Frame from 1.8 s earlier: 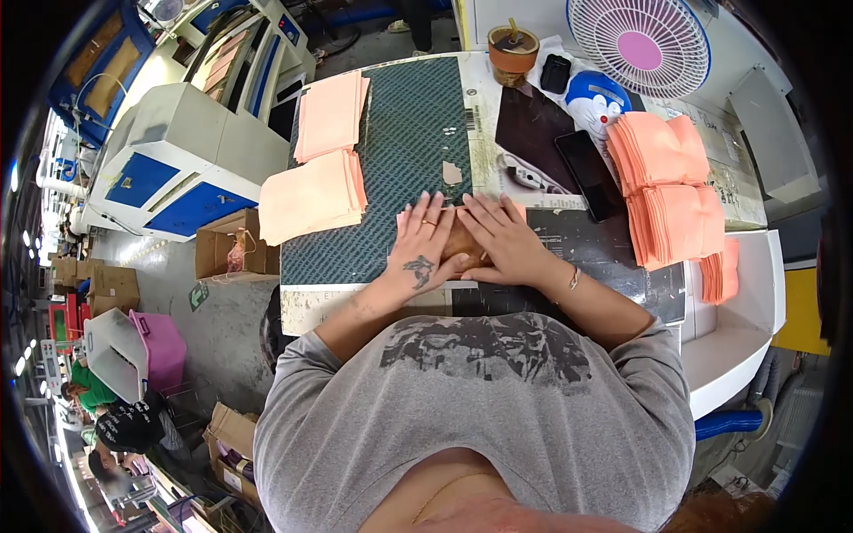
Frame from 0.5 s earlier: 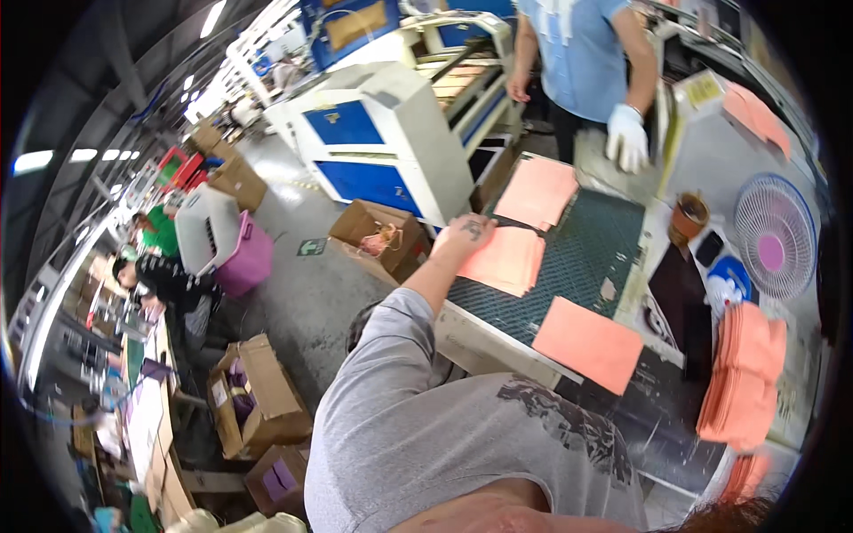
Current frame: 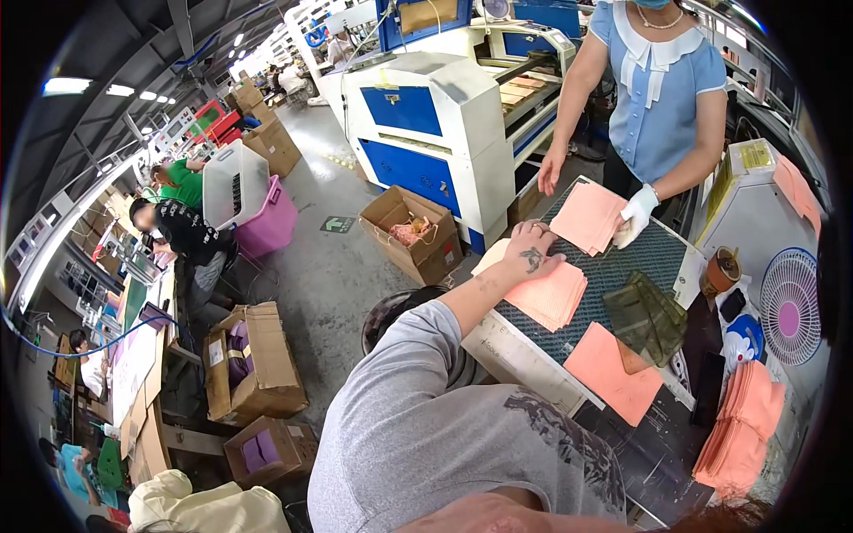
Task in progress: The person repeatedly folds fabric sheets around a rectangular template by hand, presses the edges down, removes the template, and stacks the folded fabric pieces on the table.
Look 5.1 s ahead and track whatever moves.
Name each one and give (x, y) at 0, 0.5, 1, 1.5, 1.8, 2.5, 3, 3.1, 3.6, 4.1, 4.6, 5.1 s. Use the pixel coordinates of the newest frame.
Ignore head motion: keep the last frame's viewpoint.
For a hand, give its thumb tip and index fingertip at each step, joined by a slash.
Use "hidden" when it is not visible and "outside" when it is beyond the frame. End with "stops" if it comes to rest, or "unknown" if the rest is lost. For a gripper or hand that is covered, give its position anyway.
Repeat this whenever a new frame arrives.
translucent green template: (640, 326) (640, 326) (640, 326) (640, 326) (640, 326) (649, 319) (644, 344) (635, 354) (619, 373) stops
left hand: (560, 257)/(555, 237) (576, 385)/(591, 371) (578, 393)/(591, 384) (568, 386)/(583, 376) (578, 385)/(596, 373) (628, 282)/(633, 273) (603, 316)/(611, 298) (593, 330)/(602, 312) (581, 361)/(591, 337) (581, 362)/(589, 337) (583, 364)/(592, 334) (595, 384)/(612, 346)
right hand: (604, 269)/(605, 293) (605, 366)/(602, 370) (600, 396)/(599, 386) (599, 495)/(609, 482) (613, 487)/(615, 477) (622, 390)/(643, 366) (647, 400)/(669, 373) (638, 409)/(660, 381) (622, 425)/(645, 395) (620, 424)/(644, 394) (622, 422)/(643, 396) (600, 399)/(624, 362)

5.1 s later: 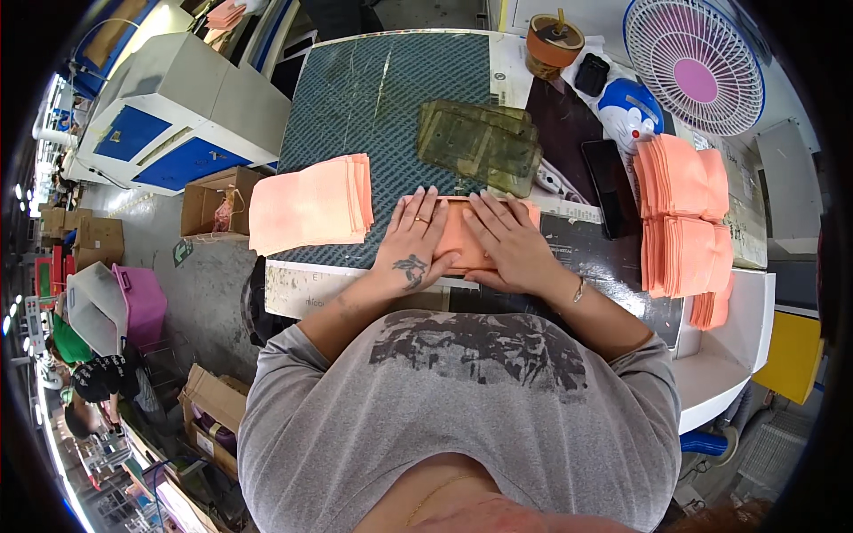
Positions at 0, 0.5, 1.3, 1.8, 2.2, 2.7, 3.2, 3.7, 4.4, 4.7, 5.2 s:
translucent green template: (460, 237) (477, 200) hidden hidden hidden hidden hidden hidden hidden hidden hidden
translucent green template: (480, 152) (480, 152) (481, 149) (475, 221) (471, 239) (469, 239) (471, 240) (474, 240) (470, 170) hidden hidden
peach fabric sheet: (460, 237) (477, 207) (329, 105) (329, 105) (329, 105) (329, 105) (329, 105) (329, 105) (329, 105) hidden hidden
peach fabric sheet: hidden (468, 248) (468, 248) (468, 248) (468, 248) (468, 248) (468, 248) (474, 240) (471, 178) (332, 97) (329, 104)
left hand: (455, 253)/(443, 203) (449, 212)/(457, 195) (435, 165)/(432, 136) (417, 232)/(414, 196) (414, 250)/(409, 216) (417, 250)/(411, 216) (417, 250)/(411, 216) (439, 249)/(427, 199) (439, 173)/(442, 161) (318, 99)/(315, 99) (434, 145)/(431, 118)
right hand: (469, 270)/(468, 215) (495, 223)/(487, 175) (519, 195)/(530, 153) (528, 266)/(537, 217) (517, 284)/(522, 238) unknown

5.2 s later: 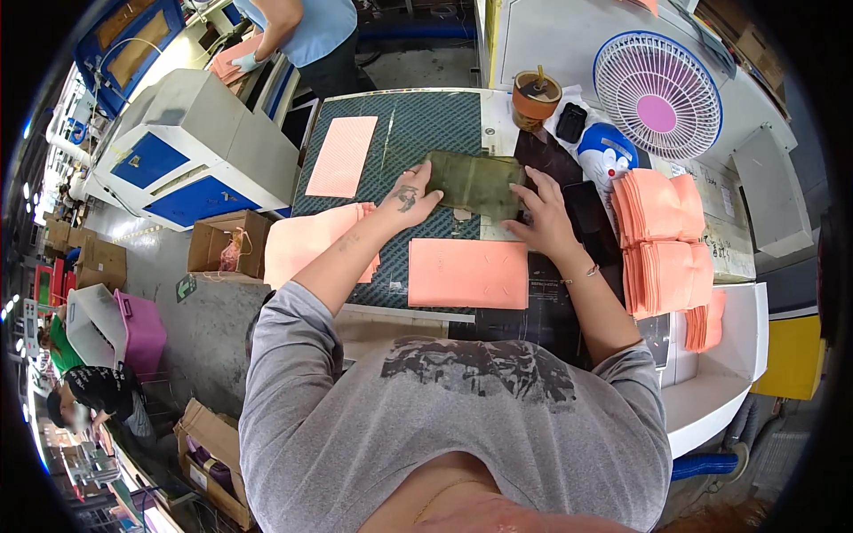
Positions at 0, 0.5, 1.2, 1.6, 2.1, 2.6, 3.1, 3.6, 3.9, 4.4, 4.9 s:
translucent green template: (475, 184) (473, 238) (470, 272) (470, 272) (466, 273) hidden hidden hidden hidden hidden hidden
translucent green template: hidden (469, 183) (469, 183) (469, 183) (469, 183) (469, 183) (475, 187) (456, 168) (487, 247) (477, 261) (474, 275)
peach fabric sheet: (468, 273) (468, 273) (468, 273) (468, 273) (466, 273) (449, 186) (345, 153) stops
left hand: (435, 195)/(432, 171) (418, 242)/(413, 212) (428, 286)/(418, 252) (430, 289)/(419, 252) (458, 293)/(453, 243) (418, 194)/(424, 184) (394, 206)/(391, 179) (438, 283)/(440, 255) (426, 239)/(438, 219) (422, 263)/(422, 230) (426, 278)/(423, 248)
right hand: (513, 222)/(514, 185) (524, 279)/(528, 236) (516, 312)/(518, 271) (514, 311)/(518, 274) (472, 304)/(472, 252) (489, 202)/(497, 152) (433, 199)/(435, 163) (481, 147)/(475, 143) (554, 215)/(536, 204) (523, 305)/(531, 260) (518, 314)/(525, 272)

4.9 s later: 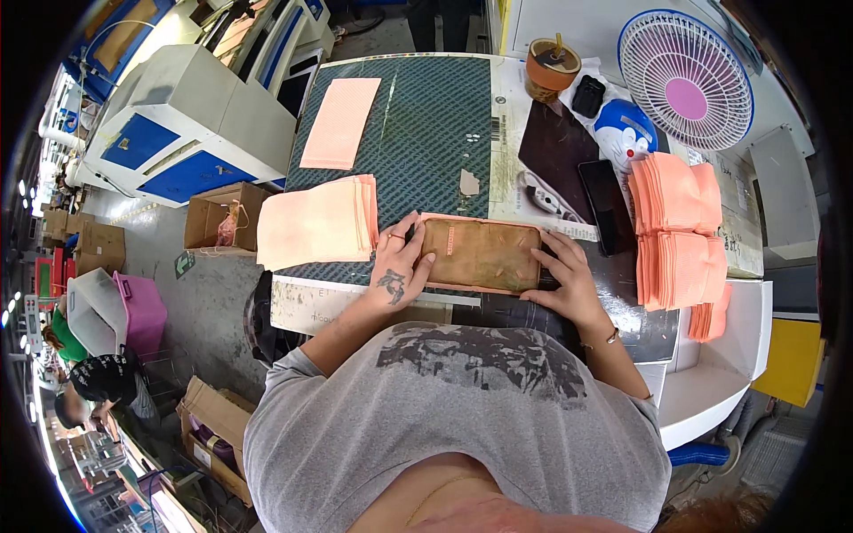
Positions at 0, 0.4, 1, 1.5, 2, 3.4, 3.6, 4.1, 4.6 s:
translucent green template: (480, 255) (480, 255) (475, 254) (480, 220) hidden hidden hidden hidden hidden
peach fabric sheet: (480, 255) (480, 255) (477, 256) (480, 232) (340, 121) stops
bunch of peach fabric sheets: hidden hidden hidden hidden (333, 216) (197, 207) (217, 178) (477, 225) (472, 242)
left hand: (428, 256)/(425, 224) (431, 257)/(426, 224) (467, 265)/(459, 213) (459, 234)/(465, 205) (315, 131)/(310, 127) (156, 200)/(159, 178) (173, 171)/(169, 119) (398, 199)/(389, 156) (409, 245)/(405, 210)
right hand: (525, 297)/(534, 252) (525, 297)/(533, 252) (487, 281)/(490, 232) (495, 257)/(493, 201) (516, 302)/(515, 268) (514, 301)/(513, 280) (485, 282)/(477, 242) (546, 243)/(550, 206) (530, 252)/(550, 210)

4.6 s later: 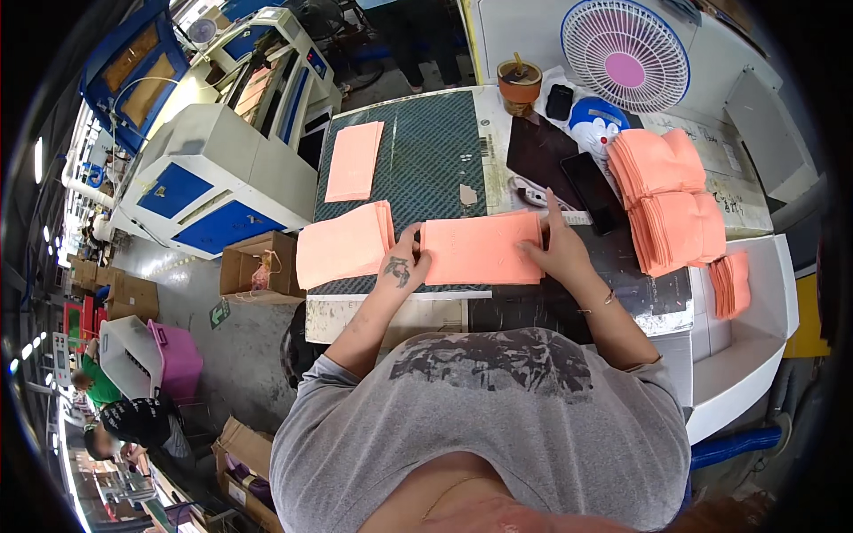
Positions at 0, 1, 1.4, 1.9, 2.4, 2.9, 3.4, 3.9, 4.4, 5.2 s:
left hand: (425, 257)/(418, 228) (474, 282)/(486, 214) (471, 286)/(481, 220) (469, 298)/(469, 233) (434, 311)/(425, 264) (427, 292)/(424, 271) (421, 286)/(422, 272) (452, 288)/(442, 281) (505, 312)/(492, 306) (507, 329)/(499, 331)
right hand: (533, 247)/(544, 206) (786, 444)/(781, 420) (777, 456)/(769, 442) (748, 458)/(723, 458) (718, 346)/(662, 361) (649, 212)/(588, 192) (651, 231)/(588, 215) (623, 273)/(530, 232) (611, 367)/(543, 278) (557, 419)/(535, 333)

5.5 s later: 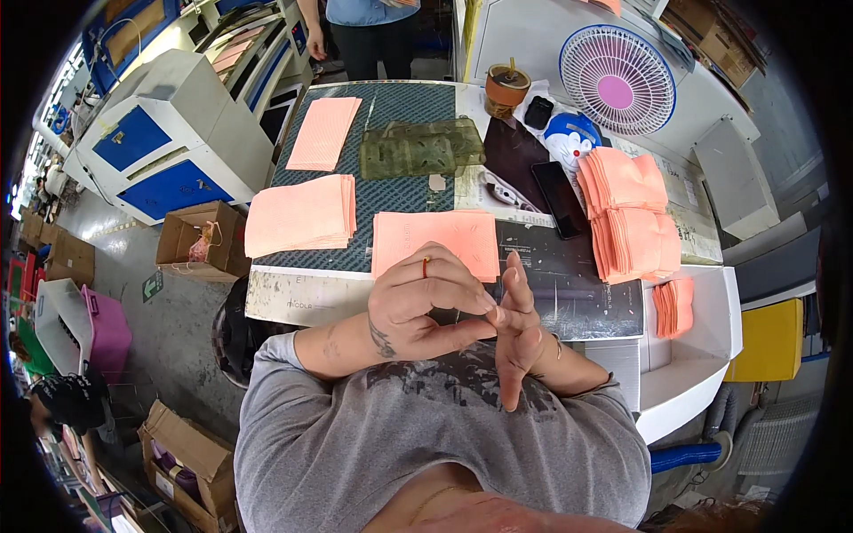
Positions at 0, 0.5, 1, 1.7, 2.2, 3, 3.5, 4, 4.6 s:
left hand: (488, 323)/(483, 315) (494, 328)/(493, 323) (498, 322)/(493, 320) (485, 314)/(490, 301) (464, 297)/(484, 287) (456, 289)/(465, 290) (459, 296)/(466, 303) (476, 290)/(469, 287) (474, 291)/(475, 279)
right hand: (506, 414)/(518, 331) (476, 403)/(510, 352) unknown

